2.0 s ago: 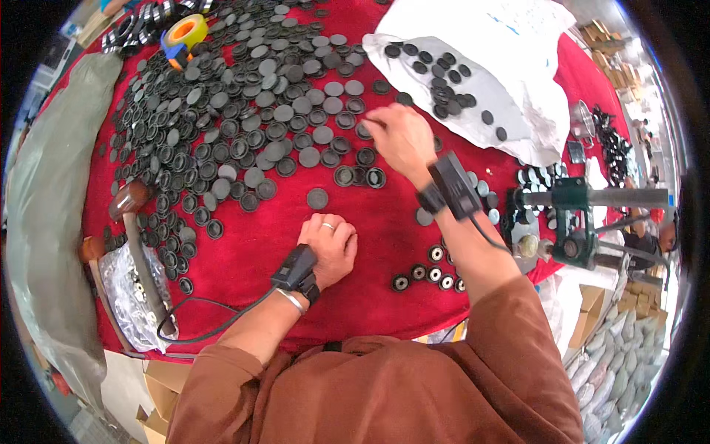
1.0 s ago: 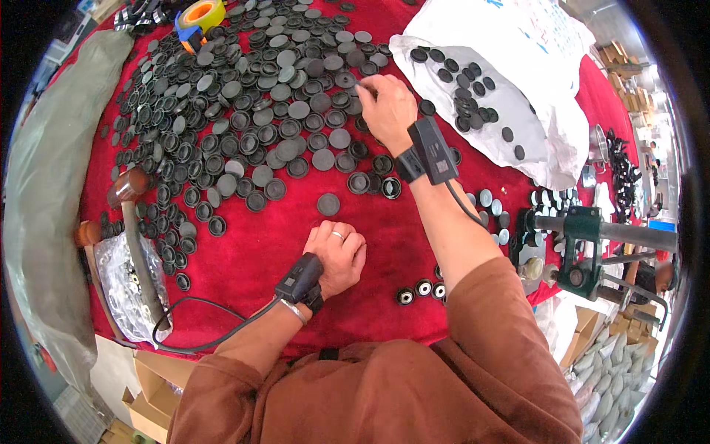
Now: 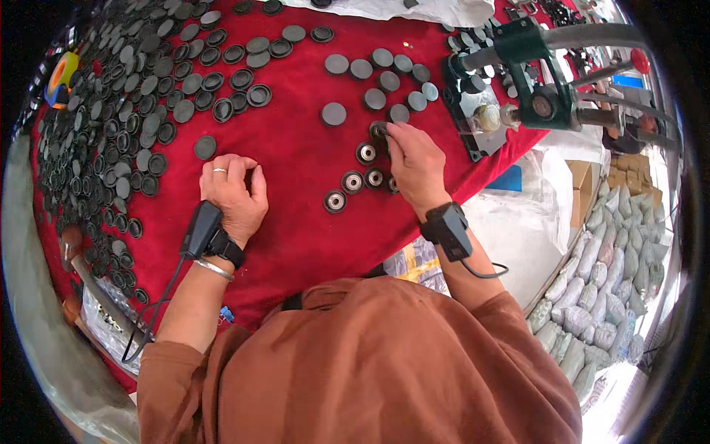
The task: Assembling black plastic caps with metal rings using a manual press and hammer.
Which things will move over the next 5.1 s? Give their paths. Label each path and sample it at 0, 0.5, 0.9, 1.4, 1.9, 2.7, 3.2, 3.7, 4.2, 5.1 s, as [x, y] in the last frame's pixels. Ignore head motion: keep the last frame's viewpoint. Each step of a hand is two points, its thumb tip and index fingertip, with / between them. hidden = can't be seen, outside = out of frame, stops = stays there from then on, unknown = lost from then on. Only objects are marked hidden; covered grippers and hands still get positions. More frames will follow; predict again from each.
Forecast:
black plastic cap: hidden hidden hidden hidden hidden [193, 35] [197, 45] [281, 147] [327, 152] [364, 150]
left hand: [255, 169]/[250, 164] [261, 172]/[257, 166] [265, 169]/[259, 164] [269, 173]/[264, 167] [270, 171]/[263, 166] [267, 173]/[262, 170] [266, 172]/[260, 168] [260, 169]/[256, 164] stops
right hand: [390, 140]/[390, 126] [391, 163]/[382, 135] [332, 105]/[332, 92] [179, 77]/[178, 65] [158, 89]/[153, 82] [196, 39]/[204, 23] [212, 53]/[214, 42] [298, 143]/[294, 125] [328, 162]/[328, 144] [364, 173]/[365, 149]

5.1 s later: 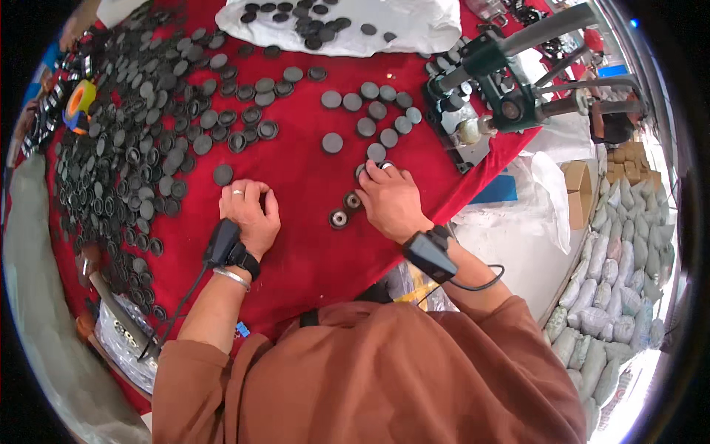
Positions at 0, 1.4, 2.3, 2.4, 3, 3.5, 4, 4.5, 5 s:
left hand: [269, 195]/[265, 190] [230, 179]/[211, 170] [275, 172]/[264, 154] [273, 170]/[259, 149] [264, 175]/[245, 146] [263, 177]/[245, 149] [255, 182]/[240, 152] [253, 180]/[239, 150] [249, 178]/[238, 149]
right hand: [365, 194]/[364, 173] [253, 153]/[245, 123] [182, 114]/[202, 98] [160, 114]/[171, 106] [306, 11]/[312, 9] outside [268, 42]/[265, 35] [328, 66]/[327, 54] [294, 103]/[300, 93]

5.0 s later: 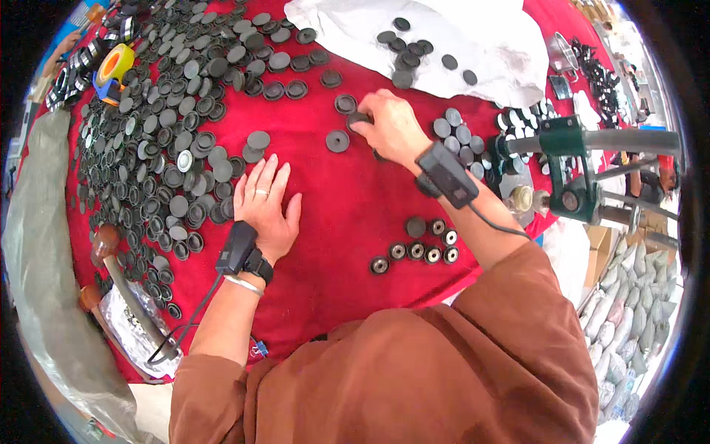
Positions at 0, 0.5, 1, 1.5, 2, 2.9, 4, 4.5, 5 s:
black plastic cap with centre hole: [380, 154] [380, 154] [380, 154] [380, 154] [386, 145] [422, 248] [412, 270] [420, 274] [419, 276]
black plastic cap with centre hole: [357, 120] [454, 213] [434, 219] [436, 220] hidden hidden [441, 226] stops
left hand: [292, 195]/[286, 164] [287, 185]/[282, 155] [287, 183]/[283, 154] [290, 185]/[284, 156] [291, 186]/[285, 156] [345, 220]/[347, 195] [393, 253]/[400, 241] [397, 256]/[404, 242] [403, 256]/[407, 247]
right hand: [355, 125]/[363, 114] [454, 218]/[456, 207] [432, 244]/[436, 221] [433, 234]/[434, 218] [376, 147]/[387, 133] [416, 245]/[422, 235] [421, 262]/[414, 246] [432, 269]/[424, 250] [424, 261]/[417, 248]

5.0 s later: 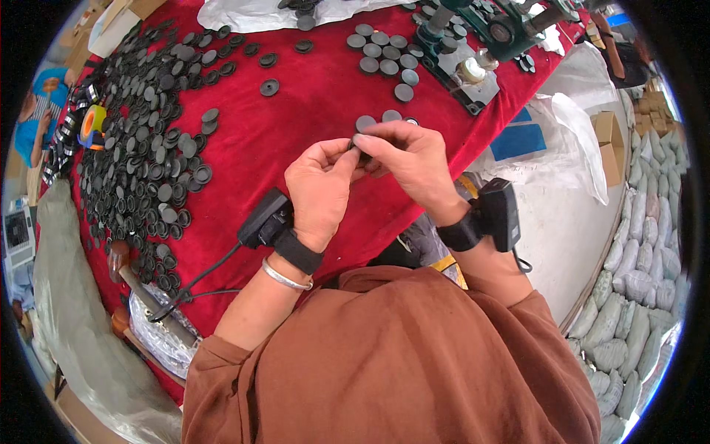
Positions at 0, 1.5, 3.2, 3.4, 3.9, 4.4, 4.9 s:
black plastic cap with centre hole: [361, 149] [422, 137] [418, 83] stops
black plastic cap with centre hole: [270, 88] [270, 88] [407, 123] [412, 119] [410, 120] [417, 108] [424, 96]
left hand: [351, 147]/[354, 141] [313, 148]/[315, 152] [285, 143]/[283, 131] [286, 141]/[284, 130] [290, 145]/[288, 136] [295, 150]/[291, 137] [296, 145]/[294, 136]
right hand: [366, 139]/[360, 134] [429, 151]/[425, 136] [406, 138]/[406, 119] [411, 133]/[412, 116] [412, 136]/[413, 117] [356, 27]/[359, 25] [323, 6]/[332, 1]

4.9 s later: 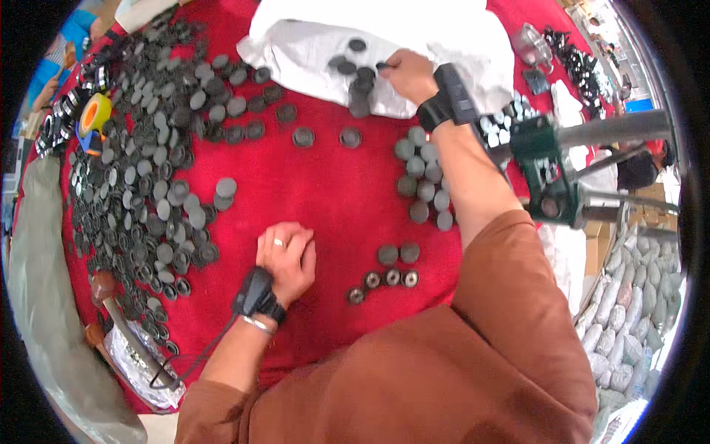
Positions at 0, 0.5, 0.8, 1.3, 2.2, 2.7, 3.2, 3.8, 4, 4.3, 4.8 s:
black plastic cap with centre hole: hidden hidden hidden hidden [249, 126] [255, 112] [269, 187] [295, 248] [296, 260] [298, 263] [304, 265]
black plastic cap with centre hole: [447, 222] [458, 212] [458, 212] [458, 212] hidden hidden hidden hidden hidden hidden hidden
black plastic cap: [384, 67] [413, 269] [406, 270] [403, 270] hidden hidden hidden hidden hidden hidden hidden
left hand: [307, 243]/[307, 236] [302, 236]/[302, 225] [300, 235]/[300, 223] [300, 238]/[300, 228] [307, 246]/[307, 236] [312, 244]/[311, 235] [273, 228]/[271, 212] [277, 257]/[290, 242] [280, 268]/[296, 254] [284, 271]/[293, 251] [295, 276]/[295, 241]
right hand: [374, 73]/[385, 67] [418, 277]/[420, 267] [408, 291]/[407, 276] [401, 296]/[406, 273] [366, 98]/[368, 83] [246, 121]/[255, 108] [256, 200]/[257, 183] [297, 273]/[284, 240] [300, 283]/[293, 257] [315, 283]/[322, 275] [321, 276]/[314, 271]

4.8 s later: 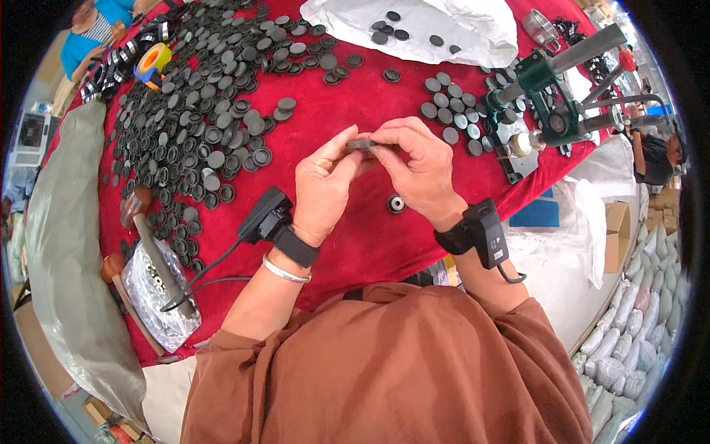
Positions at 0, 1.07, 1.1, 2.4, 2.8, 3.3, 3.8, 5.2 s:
black plastic cap with centre hole: [362, 144] [360, 149] [360, 150] [358, 151] [361, 154] [361, 154] [362, 161] [365, 156]
left hand: [354, 151]/[356, 124] [354, 157]/[360, 139] [351, 156]/[358, 138] [357, 155]/[368, 149] [357, 154]/[370, 152] [356, 149]/[371, 151] [356, 135]/[369, 152] [358, 151]/[367, 145]
right hand: [378, 147]/[374, 137] [371, 152]/[367, 140] [370, 153]/[366, 140] [369, 142]/[363, 143] [376, 141]/[368, 146] [379, 150]/[366, 146] [370, 162]/[362, 147] [358, 137]/[355, 145]

